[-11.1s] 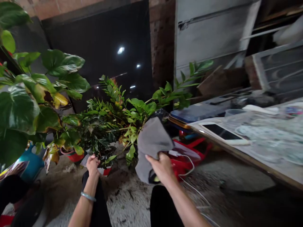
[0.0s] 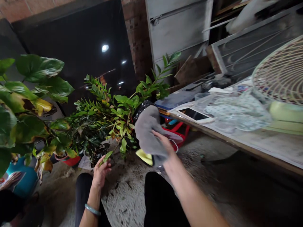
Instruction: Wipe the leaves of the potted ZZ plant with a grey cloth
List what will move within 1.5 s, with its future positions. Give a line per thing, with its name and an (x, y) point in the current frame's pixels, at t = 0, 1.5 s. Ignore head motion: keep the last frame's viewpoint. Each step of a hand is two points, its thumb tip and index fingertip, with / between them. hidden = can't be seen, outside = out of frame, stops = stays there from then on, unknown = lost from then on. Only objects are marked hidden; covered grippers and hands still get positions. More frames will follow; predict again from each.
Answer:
grey cloth with yellow underside: (149, 134) (149, 160)
right hand: (147, 134)/(145, 133) (150, 153)/(150, 148)

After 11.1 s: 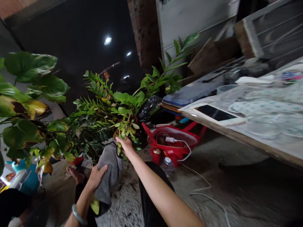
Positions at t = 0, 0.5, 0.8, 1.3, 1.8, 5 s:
grey cloth with yellow underside: (108, 175) (104, 162) (102, 154) (100, 155) (98, 157) (81, 189)

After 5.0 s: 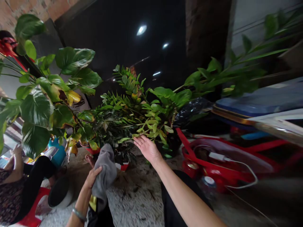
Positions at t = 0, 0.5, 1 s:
grey cloth with yellow underside: (104, 175) (95, 149) (92, 134)
left hand: (102, 164)/(102, 164) (89, 150)/(91, 150) (92, 139)/(95, 139)
right hand: (142, 136)/(142, 137) (136, 136)/(138, 137) unknown

